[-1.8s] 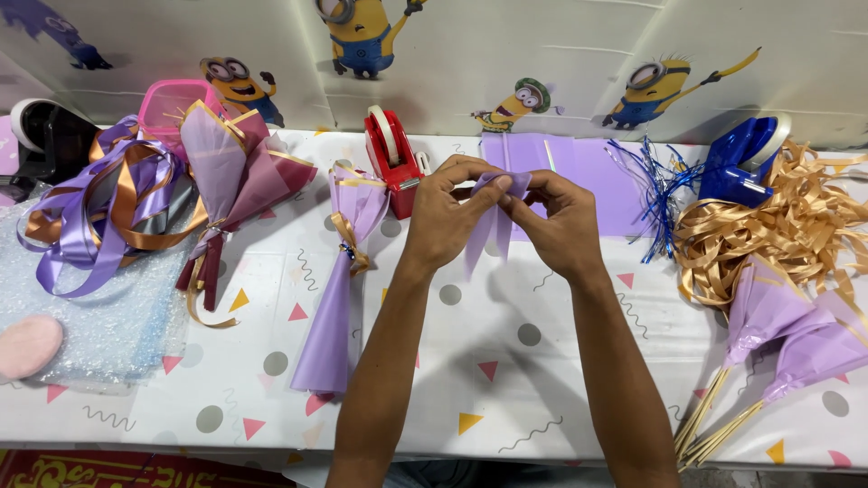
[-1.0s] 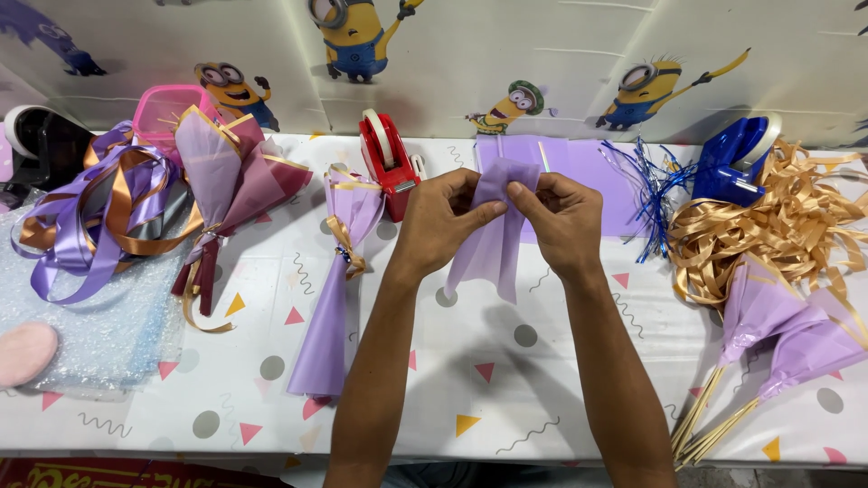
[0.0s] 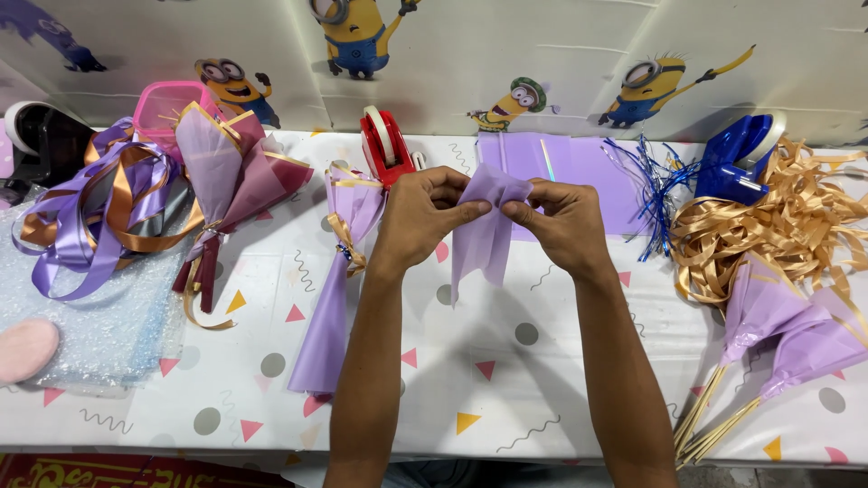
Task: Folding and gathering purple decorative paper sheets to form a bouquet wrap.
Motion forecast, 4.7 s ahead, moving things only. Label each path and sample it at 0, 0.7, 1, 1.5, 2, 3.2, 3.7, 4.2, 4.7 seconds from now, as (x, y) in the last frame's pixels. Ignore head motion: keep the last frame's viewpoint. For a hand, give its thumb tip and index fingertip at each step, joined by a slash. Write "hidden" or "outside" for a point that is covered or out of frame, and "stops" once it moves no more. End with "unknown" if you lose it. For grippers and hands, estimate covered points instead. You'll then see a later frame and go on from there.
folded purple paper sheet: (486, 228) (478, 236) (477, 241) (499, 237) (516, 225) (470, 217) (454, 206) (458, 204) (474, 213)
left hand: (490, 208)/(479, 191) (491, 223)/(482, 199) (494, 232)/(486, 198) (489, 261)/(488, 237) (468, 289)/(470, 229) (474, 167)/(472, 162) (440, 153)/(438, 146) (431, 148)/(425, 141) (447, 153)/(447, 151)
right hand: (503, 210)/(507, 200) (498, 210)/(504, 199) (493, 215)/(499, 205) (530, 193)/(537, 190) (550, 185)/(559, 181) (477, 249)/(480, 234) (477, 256)/(473, 239) (506, 260)/(498, 242) (765, 321)/(775, 328)

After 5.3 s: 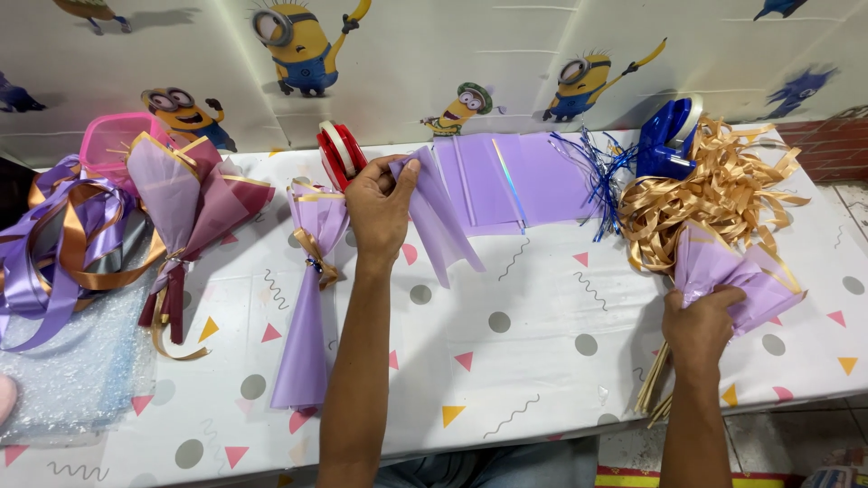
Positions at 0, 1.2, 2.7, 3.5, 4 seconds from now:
folded purple paper sheet: (438, 214) (436, 220) (441, 238) (459, 233) (458, 231)
lilac bouquet with red and white buds: (703, 267) (740, 243) (681, 182) (477, 87) (465, 88)
left hand: (413, 162)/(412, 160) (414, 164)/(412, 163) (435, 176)/(432, 172) (460, 170)/(454, 164) (466, 166)/(462, 160)
right hand: (677, 292)/(718, 293) (701, 280)/(741, 265) (689, 222)/(666, 221) (478, 163)/(520, 126) (467, 169)/(496, 121)

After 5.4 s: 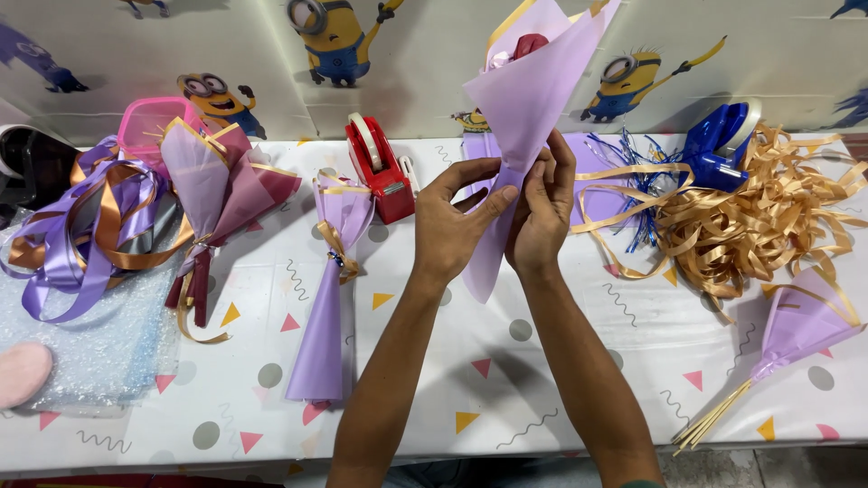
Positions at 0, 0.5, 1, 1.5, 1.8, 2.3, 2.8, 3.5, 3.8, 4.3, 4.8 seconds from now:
folded purple paper sheet: (490, 241) (483, 242) (478, 236) (470, 239) (469, 237) (442, 226) (454, 222) (462, 218) (461, 218) (463, 230) (460, 226)
lilac bouquet with red and white buds: (526, 95) (527, 93) (529, 103) (509, 93) (500, 94) (413, 83) (386, 80) (378, 86) (378, 80) (445, 88) (448, 85)
left hand: (519, 190)/(498, 160) (515, 189)/(495, 157) (504, 198)/(474, 158) (495, 193)/(445, 156) (490, 185)/(444, 154) (435, 176)/(384, 149) (430, 170)/(379, 142) (425, 167)/(373, 139) (421, 165)/(369, 139) (460, 175)/(411, 145) (455, 176)/(405, 148)
right hand: (544, 167)/(551, 132) (531, 168)/(521, 149) (522, 173)/(511, 177) (513, 169)/(500, 168) (509, 167)/(495, 167) (475, 208)/(455, 196) (456, 255)/(441, 246) (477, 264)/(467, 259) (479, 266)/(465, 262) (459, 259)/(469, 208) (467, 256)/(463, 246)

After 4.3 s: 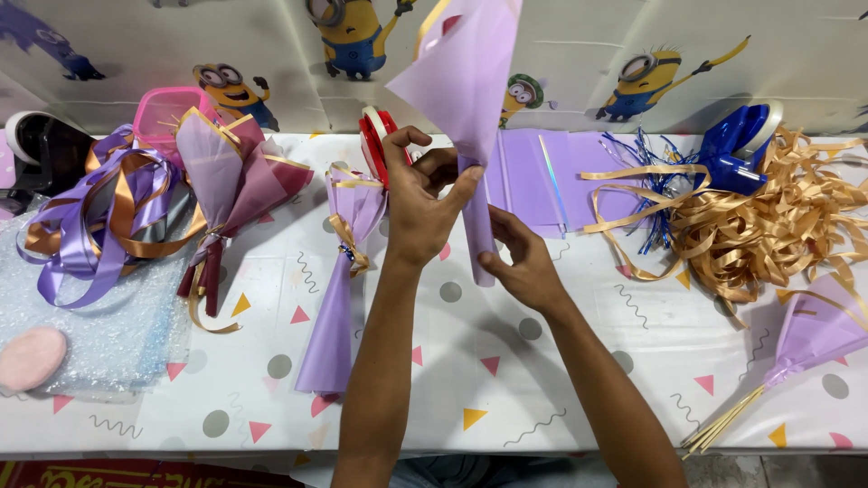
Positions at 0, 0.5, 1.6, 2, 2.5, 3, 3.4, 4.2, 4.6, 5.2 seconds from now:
folded purple paper sheet: (477, 228) (473, 224) (486, 251) (482, 252) (487, 267) (491, 295) (482, 307) (473, 284) (438, 257) (428, 258)
lilac bouquet with red and white buds: (464, 84) (466, 81) (569, 107) (570, 107) (543, 104) (559, 121) (569, 145) (574, 162) (595, 210) (582, 219)
left hand: (477, 173)/(429, 141) (472, 174)/(422, 144) (519, 202)/(480, 163) (520, 211)/(483, 160) (525, 217)/(520, 200) (521, 234)/(526, 230) (520, 244)/(527, 249) (513, 238)/(517, 246) (514, 244)/(504, 231) (495, 243)/(495, 244)
right hand: (472, 258)/(483, 206) (479, 254)/(475, 245) (524, 191)/(552, 140) (523, 184)/(544, 147) (513, 197)/(533, 149) (532, 214)/(513, 197) (531, 236)/(506, 219) (518, 230)/(520, 228) (516, 240)/(515, 244) (502, 250)/(497, 240)

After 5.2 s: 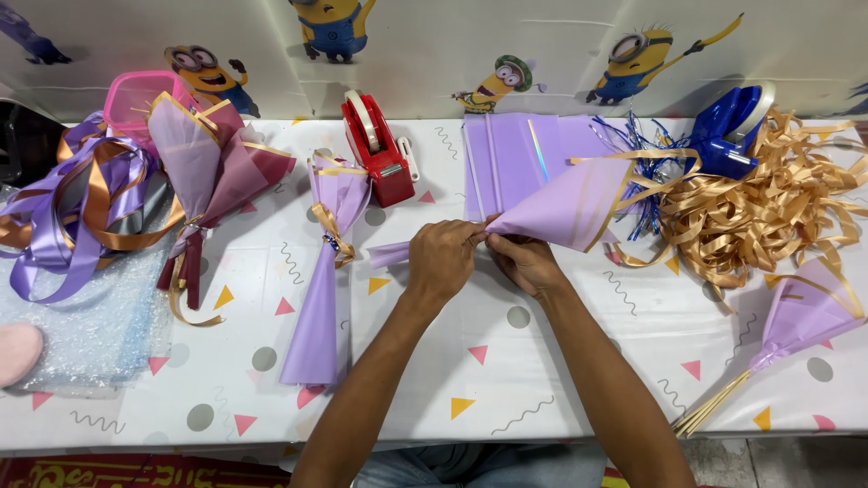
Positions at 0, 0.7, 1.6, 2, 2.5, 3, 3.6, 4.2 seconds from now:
folded purple paper sheet: (414, 248) (471, 205) (465, 199) (462, 200) (458, 204) (462, 199) (449, 209) (448, 219)
lilac bouquet with red and white buds: (570, 206) (614, 205) (606, 211) (604, 212) (601, 213) (604, 216) (598, 218) (594, 215)
left hand: (482, 232)/(481, 232) (439, 217)/(411, 174) (412, 199)/(399, 199) (404, 199)/(399, 201) (395, 201)/(398, 204) (396, 200)/(384, 190) (467, 231)/(452, 195) (412, 203)/(419, 193)
right hand: (489, 239)/(484, 228) (540, 206)/(529, 200) (532, 204)/(526, 199) (528, 205)/(523, 200) (524, 208)/(517, 200) (526, 206)/(520, 200) (518, 214)/(511, 207) (517, 218)/(507, 212)

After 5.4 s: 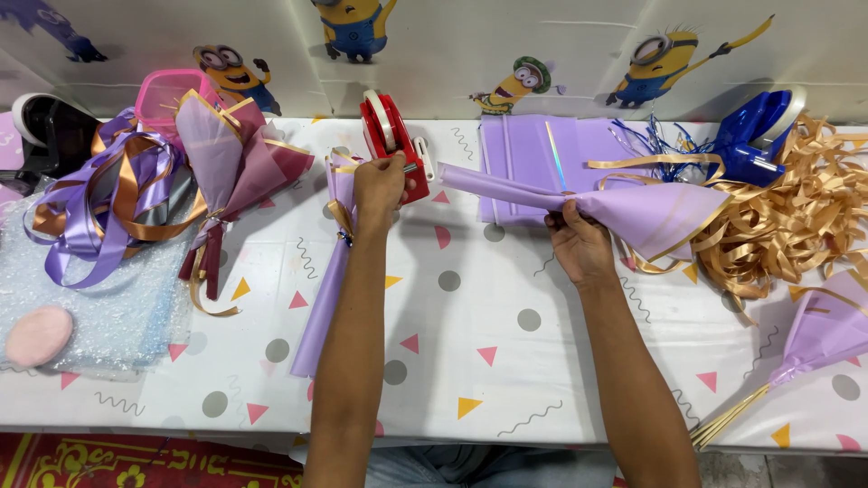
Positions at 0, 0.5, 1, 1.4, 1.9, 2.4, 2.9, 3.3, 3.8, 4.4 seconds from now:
folded purple paper sheet: (502, 188) (499, 189) (498, 190) (499, 189) (498, 191) (495, 191) (457, 207) (453, 212) (449, 214) (444, 219)
lilac bouquet with red and white buds: (648, 217) (646, 215) (645, 217) (646, 216) (645, 217) (644, 216) (617, 221) (607, 234) (594, 243) (586, 251)
left hand: (402, 156)/(402, 162) (399, 157)/(403, 160) (411, 163)/(413, 163) (417, 183)/(421, 183) (418, 198)/(420, 201) (416, 202)/(416, 204) (491, 206)/(492, 222) (511, 216)/(515, 231) (502, 225)/(506, 239) (496, 227)/(500, 243)
right hand: (571, 199)/(564, 197) (567, 201)/(560, 197) (566, 201)/(559, 198) (566, 200)/(558, 196) (563, 201)/(558, 197) (562, 201)/(556, 198) (531, 217)/(526, 204) (506, 222)/(513, 208) (503, 226)/(502, 216) (482, 244)/(490, 225)

